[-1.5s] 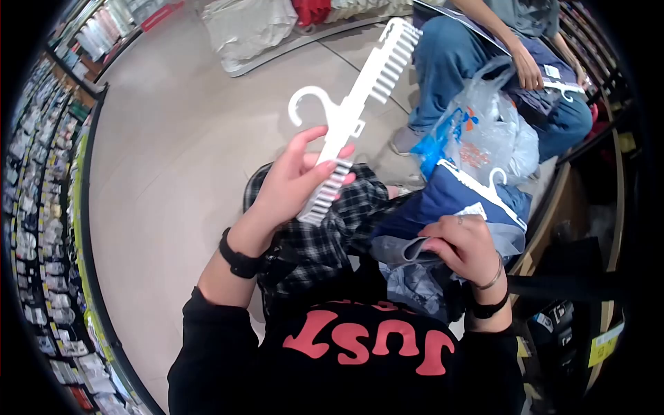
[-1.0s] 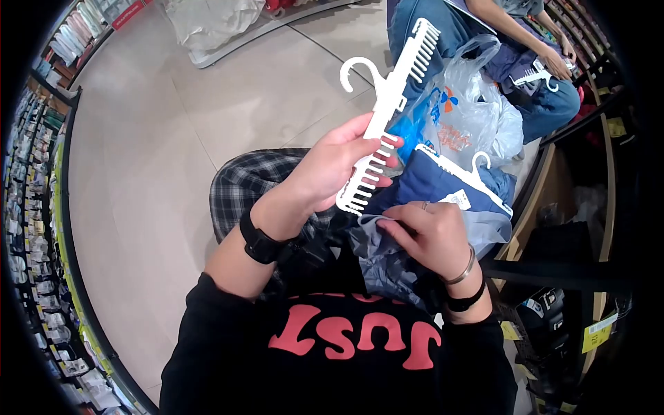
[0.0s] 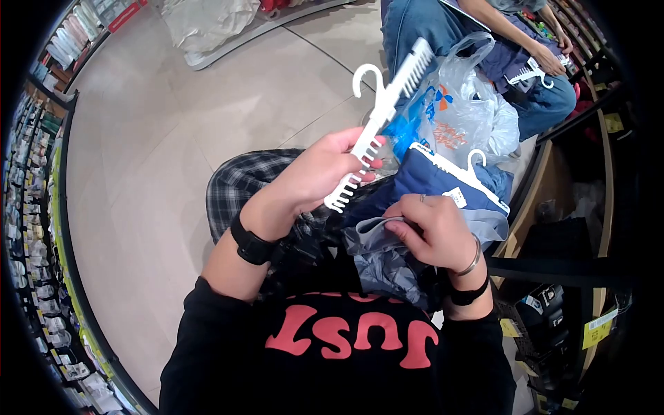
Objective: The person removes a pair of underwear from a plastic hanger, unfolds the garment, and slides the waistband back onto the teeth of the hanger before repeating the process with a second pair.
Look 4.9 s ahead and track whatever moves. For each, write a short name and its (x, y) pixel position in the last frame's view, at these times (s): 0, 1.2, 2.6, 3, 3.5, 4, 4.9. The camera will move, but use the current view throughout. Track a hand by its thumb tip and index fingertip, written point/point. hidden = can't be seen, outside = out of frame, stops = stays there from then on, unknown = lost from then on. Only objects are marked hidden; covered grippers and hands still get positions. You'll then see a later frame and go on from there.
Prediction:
white toothed plastic hanger: (384, 108) (382, 97) (357, 102) (365, 100) (366, 97) (374, 105) (377, 122)
left hand: (369, 157)/(383, 141) (373, 159)/(374, 123) (359, 161)/(376, 151) (367, 163)/(383, 150) (368, 161)/(384, 149) (379, 168)/(386, 161) (372, 169)/(385, 162)
right hand: (389, 226)/(395, 220) (394, 206)/(408, 216) (387, 214)/(394, 211) (387, 213)/(391, 208) (388, 216)/(390, 214) (394, 221)/(390, 218) (381, 227)/(389, 215)

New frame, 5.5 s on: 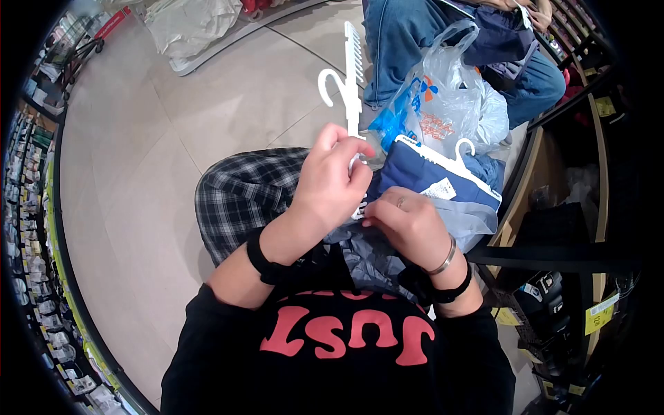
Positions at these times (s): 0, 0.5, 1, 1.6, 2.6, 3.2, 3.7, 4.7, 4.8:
white toothed plastic hanger: (353, 102) (355, 111) (369, 172) (369, 181) (367, 184) (365, 186) (366, 188) (364, 189) (346, 171)
left hand: (357, 164)/(368, 155) (362, 161)/(366, 155) (364, 181)/(370, 184) (362, 218)/(378, 183) (363, 212)/(375, 193) (363, 215)/(379, 192) (359, 215)/(376, 195) (369, 221)/(373, 186) (367, 209)/(364, 190)
right hand: (369, 224)/(373, 216) (369, 219)/(377, 216) (365, 219)/(380, 212) (372, 219)/(377, 203) (373, 226)/(371, 189) (371, 227)/(375, 199) (377, 227)/(376, 205) (372, 214)/(376, 220) (380, 202)/(378, 211)

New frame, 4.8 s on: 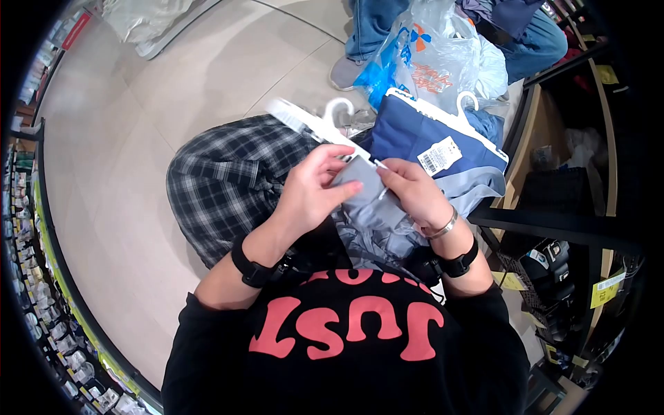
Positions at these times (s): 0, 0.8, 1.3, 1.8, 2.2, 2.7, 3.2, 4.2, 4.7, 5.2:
white toothed plastic hanger: (330, 135) (403, 68) (392, 69) (368, 77) (354, 81) (315, 85) (343, 71) (325, 63) (384, 92) (425, 180)
gray underwear: (386, 230) (380, 221) (381, 218) (381, 222) (382, 223) (379, 225) (403, 243) (408, 229) (444, 249) (491, 240)
left hand: (359, 180)/(354, 156) (343, 167)/(344, 165) (345, 166)/(344, 164) (347, 170)/(344, 165) (352, 169)/(349, 167) (370, 160)/(358, 124) (369, 125)/(349, 85) (343, 104)/(356, 91) (366, 134)/(357, 125) (380, 185)/(382, 170)
right hand: (374, 169)/(372, 179) (388, 168)/(387, 167) (385, 173)/(385, 169) (382, 181)/(382, 172) (379, 187)/(379, 174) (376, 180)/(373, 157) (369, 217)/(380, 178) (478, 220)/(483, 210) (524, 290)/(534, 258) (606, 239)/(606, 227)

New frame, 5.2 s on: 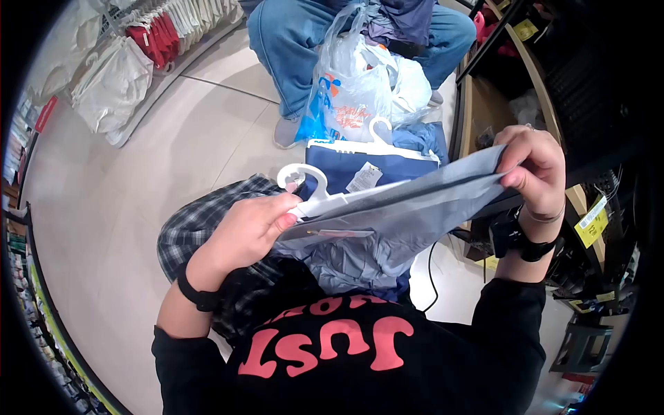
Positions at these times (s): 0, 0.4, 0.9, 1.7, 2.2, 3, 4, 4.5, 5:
white toothed plastic hanger: (330, 203) (343, 199) (353, 202) (537, 16) (318, 195) (318, 194) (329, 184) (332, 178) (336, 178)
gray underwear: (379, 228) (397, 227) (420, 223) (532, 68) (374, 187) (369, 187) (375, 186) stops
left hand: (295, 216)/(298, 206) (313, 227)/(312, 207) (336, 253)/(323, 211) (442, 31)/(457, 11) (303, 171)/(300, 151) (336, 253)/(345, 252) (339, 243)/(338, 245) (337, 236)/(337, 236) (340, 237)/(340, 236)
right hand: (504, 180)/(507, 170) (526, 127)/(520, 123) (530, 113)/(523, 104) unknown

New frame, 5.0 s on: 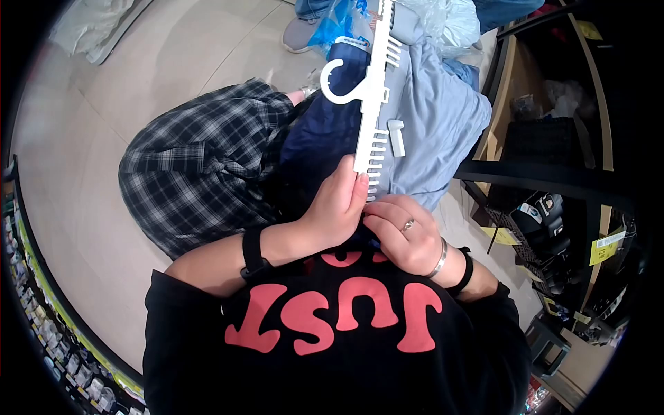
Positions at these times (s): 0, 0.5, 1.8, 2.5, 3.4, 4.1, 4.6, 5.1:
white toothed plastic hanger: (373, 92) (375, 93) (380, 99) (390, 102) (419, 106) (412, 116) (398, 72) hidden
gray underwear: (434, 119) (434, 119) (435, 118) (440, 119) (450, 124) (453, 122) (430, 127) outside
left hand: (367, 176)/(364, 174) (369, 174)/(376, 163) (364, 183)/(368, 162) (369, 185)/(371, 165) (376, 189)/(380, 171) (383, 197)/(380, 174) (362, 157)/(356, 136) unknown
right hand: (380, 228)/(373, 213) (392, 221)/(385, 201) (392, 180)/(390, 180) (394, 177)/(395, 170) (404, 185)/(404, 172) (389, 180)/(394, 159) (486, 133)/(484, 131) unknown

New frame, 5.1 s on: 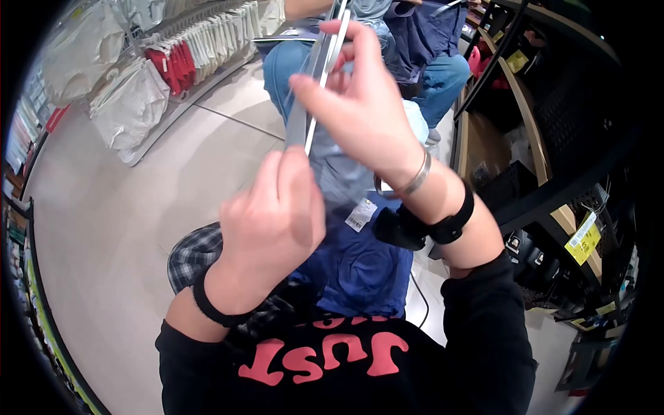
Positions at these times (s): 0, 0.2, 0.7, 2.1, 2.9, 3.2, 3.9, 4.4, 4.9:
white toothed plastic hanger: (326, 68) (306, 34) (415, 292) (372, 183) stops
gray underwear: (334, 166) (294, 143) (384, 278) (359, 243) stops
steel-blue underwear with dark waistband: (417, 175) (417, 175) (417, 175) (424, 178) (456, 133) (477, 116) (177, 130) (190, 154) (209, 88)
left hand: (306, 176)/(302, 152) (235, 179)/(172, 97) (279, 328)/(276, 302) (292, 232)/(291, 224) (273, 236)/(271, 231) (305, 226)/(309, 210) (146, 38)/(160, 26) (108, 56)/(102, 45) (200, 191)/(202, 177)
right hand: (295, 83)/(326, 34) (288, 62)/(280, 13) (505, 318)/(510, 270) (420, 193)/(427, 191) (482, 105)/(484, 109) (500, 66)/(494, 72) (184, 18)/(207, 11) (101, 73)/(123, 49) unknown

